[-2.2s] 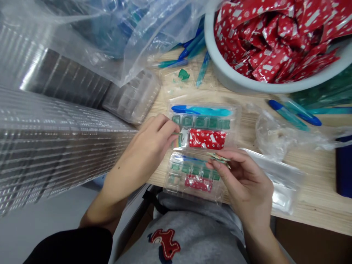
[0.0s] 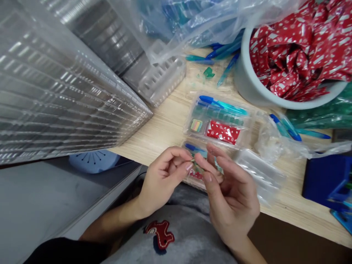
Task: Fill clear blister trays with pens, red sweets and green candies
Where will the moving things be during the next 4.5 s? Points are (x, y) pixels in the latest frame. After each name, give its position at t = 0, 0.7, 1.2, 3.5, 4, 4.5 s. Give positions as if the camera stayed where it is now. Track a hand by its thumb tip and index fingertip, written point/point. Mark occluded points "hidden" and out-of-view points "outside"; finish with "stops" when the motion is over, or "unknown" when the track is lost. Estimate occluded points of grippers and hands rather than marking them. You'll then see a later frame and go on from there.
stack of striped square candies: (196, 164) (193, 168) (197, 169) hidden hidden (209, 131)
left hand: (192, 163)/(190, 162) (184, 168)/(188, 164) (189, 166)/(195, 164) unknown
right hand: (205, 174)/(220, 159) (200, 173)/(197, 169) (203, 172)/(198, 174) unknown

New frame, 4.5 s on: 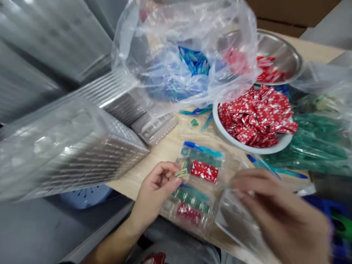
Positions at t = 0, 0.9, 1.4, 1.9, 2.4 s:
stack of striped square candies: (182, 174) (178, 211) (166, 215) (170, 208) (167, 205)
left hand: (180, 177)/(177, 173) (168, 213)/(171, 209) (158, 217)/(162, 213) (167, 210)/(169, 206) (166, 204)/(165, 202)
right hand: (219, 196)/(214, 197) (177, 215)/(173, 199) (166, 216)/(163, 215) (185, 209)/(183, 200) (184, 209)/(182, 201)

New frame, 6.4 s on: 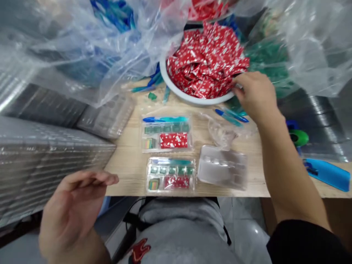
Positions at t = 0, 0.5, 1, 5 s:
red patterned sweet packet: (234, 79) (241, 100) (182, 171) hidden
left hand: (65, 190)/(86, 178) (118, 169)/(126, 163) (160, 174)/(165, 168) (199, 244)/(202, 207)
right hand: (233, 91)/(227, 89) (250, 101)/(255, 99) (195, 167)/(198, 169) unknown

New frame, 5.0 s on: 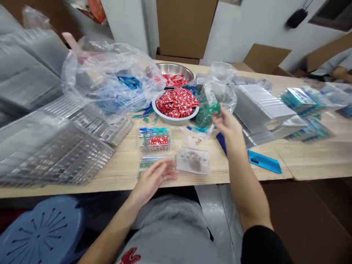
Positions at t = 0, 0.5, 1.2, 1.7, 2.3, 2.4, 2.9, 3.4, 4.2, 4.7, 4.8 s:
bunch of green candies: hidden (189, 158) (192, 152) (194, 154) (188, 148) (186, 147) (185, 149) (184, 152) (187, 151) (183, 146) (183, 147)
green candy: hidden hidden (182, 164) (182, 166) (173, 160) (174, 161) (176, 163) (175, 166) (142, 120) (144, 122) (144, 122)
left hand: (169, 163)/(173, 159) (188, 162)/(189, 155) (180, 156)/(183, 152) (182, 157)/(182, 153) (172, 150)/(172, 148) (173, 151)/(174, 149) (175, 152)/(176, 150) (172, 156)/(175, 154) (144, 117)/(144, 116) (163, 137)/(170, 132) (173, 149)/(178, 142)

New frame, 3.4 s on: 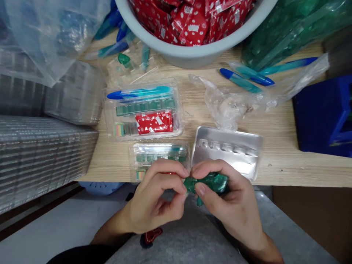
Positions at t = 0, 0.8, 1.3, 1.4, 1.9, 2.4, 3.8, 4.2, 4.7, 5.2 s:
bunch of green candies: (209, 184) (218, 177) (208, 183) (208, 186) (221, 188) (229, 200) (221, 199) (223, 192) (221, 185) (220, 187)
green candy: (189, 184) (103, 80) (120, 75) stops
green candy: hidden hidden hidden hidden (202, 179) (206, 196) (197, 191) (205, 195) (119, 62) (119, 62)
left hand: (180, 185)/(185, 192) (81, 73)/(80, 68) (147, 151)/(163, 141) (182, 176)/(196, 165) (189, 177)/(204, 178) (199, 193)/(208, 189) (191, 195)/(198, 193) (194, 204)/(214, 202) (88, 69)/(63, 36) (200, 187)/(209, 173)
right hand: (192, 184)/(193, 179) (199, 173)/(204, 170) (220, 175)/(198, 150) (212, 178)/(197, 151) (208, 188)/(208, 175) (207, 204)/(206, 190) (203, 199)/(202, 200) (206, 192)/(205, 188) (219, 172)/(216, 163) (211, 181)/(215, 166)

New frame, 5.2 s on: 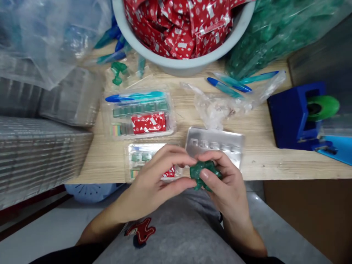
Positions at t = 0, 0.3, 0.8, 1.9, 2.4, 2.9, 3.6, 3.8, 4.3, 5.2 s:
bunch of green candies: (205, 174) (209, 174) (215, 179) hidden (222, 188) (235, 171) (230, 164) (228, 168) (217, 170) (212, 171)
green candy: hidden (193, 171) hidden hidden (207, 180) (198, 144) (202, 141) stops
left hand: (188, 176)/(195, 163) (184, 175)/(192, 169) (180, 171)/(197, 171) unknown
right hand: (197, 169)/(200, 157) (196, 172)/(201, 160) (195, 177)/(198, 173) unknown

